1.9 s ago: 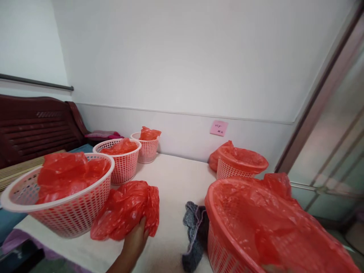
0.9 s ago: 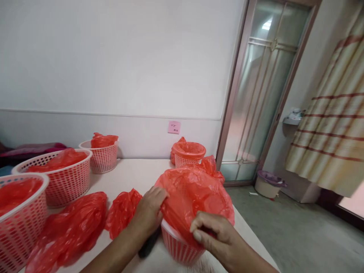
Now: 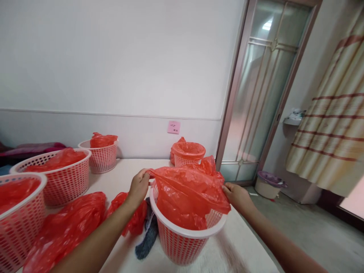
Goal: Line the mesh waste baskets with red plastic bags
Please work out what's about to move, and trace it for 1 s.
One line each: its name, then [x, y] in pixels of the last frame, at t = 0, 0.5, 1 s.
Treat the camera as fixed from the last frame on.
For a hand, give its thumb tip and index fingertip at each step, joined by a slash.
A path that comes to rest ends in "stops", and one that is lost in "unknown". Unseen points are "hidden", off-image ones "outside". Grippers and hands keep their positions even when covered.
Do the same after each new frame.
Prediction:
red plastic liner bag: [188, 194] [183, 199] [172, 211]
left hand: [151, 173]/[154, 172] [164, 166]/[168, 167] [155, 183]/[152, 179]
right hand: [222, 185]/[226, 193] [206, 159]/[206, 158] [179, 205]/[172, 209]

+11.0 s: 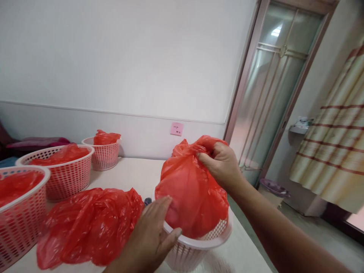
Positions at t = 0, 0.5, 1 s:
bundled red plastic bag: [192, 190] [185, 201] [181, 203]
left hand: [175, 229]/[170, 202] [178, 234]/[177, 230] [163, 215]/[159, 203]
right hand: [199, 152]/[199, 154] [194, 198]/[193, 199] [193, 210]/[189, 197]

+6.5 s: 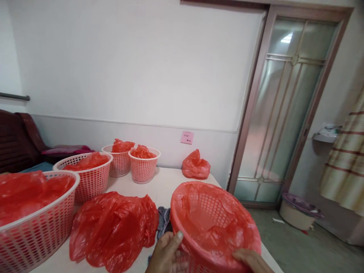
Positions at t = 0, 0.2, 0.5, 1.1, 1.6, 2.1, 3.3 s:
pink mesh waste basket: [208, 243] [210, 241] [209, 243] [208, 250] [211, 251] [209, 256] outside
red plastic liner bag: [213, 222] [213, 218] [211, 222] [209, 221] [211, 222] [208, 223] [223, 226]
left hand: [180, 230]/[180, 240] [187, 226]/[185, 229] [191, 228]/[183, 237] [189, 221]/[187, 229] [200, 223]/[192, 214] [208, 233]/[193, 217] [202, 212]/[193, 197]

